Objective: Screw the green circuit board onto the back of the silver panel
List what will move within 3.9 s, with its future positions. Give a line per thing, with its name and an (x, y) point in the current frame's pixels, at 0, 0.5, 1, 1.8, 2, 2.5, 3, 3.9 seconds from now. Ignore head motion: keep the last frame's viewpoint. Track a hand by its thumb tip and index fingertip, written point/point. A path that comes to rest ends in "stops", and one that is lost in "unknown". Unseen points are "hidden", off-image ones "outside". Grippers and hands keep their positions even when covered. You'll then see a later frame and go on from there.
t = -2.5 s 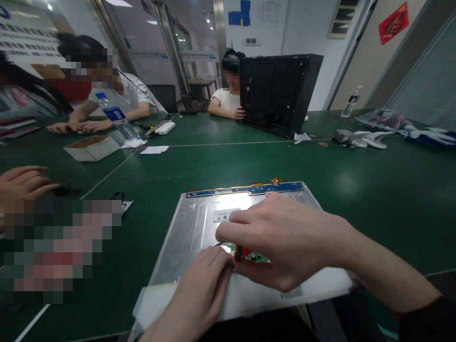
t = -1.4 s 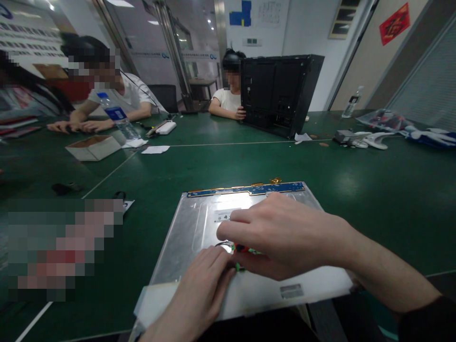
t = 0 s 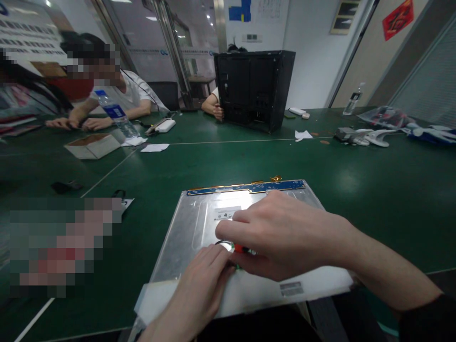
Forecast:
orange and black screwdriver: (239, 249) (240, 249) (242, 248) (235, 248) (236, 248) (236, 249) (241, 243) (272, 178)
left hand: (228, 265)/(235, 269) (230, 266)/(236, 269) (231, 264)/(235, 270) (229, 269)/(234, 271) (228, 269)/(233, 271) (228, 268)/(234, 269) (228, 269)/(234, 269) (209, 250)/(210, 244)
right hand: (236, 254)/(231, 244) (240, 254)/(232, 246) (237, 255)/(232, 245) (233, 255)/(229, 244) (232, 254)/(227, 244) (231, 255)/(228, 244) (234, 253)/(233, 241) (274, 182)/(272, 170)

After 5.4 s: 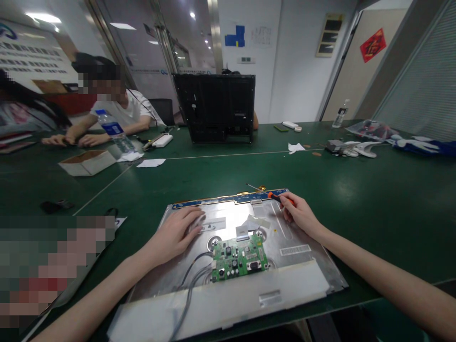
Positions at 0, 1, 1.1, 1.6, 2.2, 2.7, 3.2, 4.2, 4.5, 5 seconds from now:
orange and black screwdriver: (271, 196) (272, 179) (270, 181) (267, 185) (279, 182) (284, 191) (276, 207) (274, 208) (272, 210) (268, 207)
left hand: (202, 228)/(206, 217) (255, 227)/(259, 230) (256, 229)/(260, 231) (257, 235)/(258, 236) stops
right hand: (279, 197)/(278, 203) (279, 176)/(281, 184) (278, 178)/(280, 185) (275, 181)/(277, 188) (286, 173)/(283, 175) (284, 185)/(286, 171) (271, 208)/(271, 183) (270, 210)/(269, 184) (269, 212)/(271, 183) (267, 213)/(269, 183)

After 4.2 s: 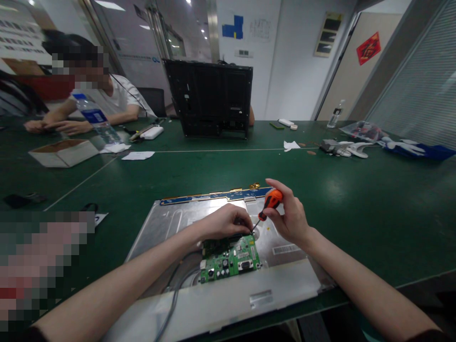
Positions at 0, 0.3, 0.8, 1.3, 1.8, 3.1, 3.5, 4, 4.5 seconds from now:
orange and black screwdriver: (268, 207) (266, 209) (262, 206) (261, 206) stops
right hand: (264, 209)/(264, 181) (262, 211)/(266, 180) (261, 212)/(264, 180) (258, 214)/(262, 183) (258, 213)/(263, 184) (258, 216)/(263, 185) stops

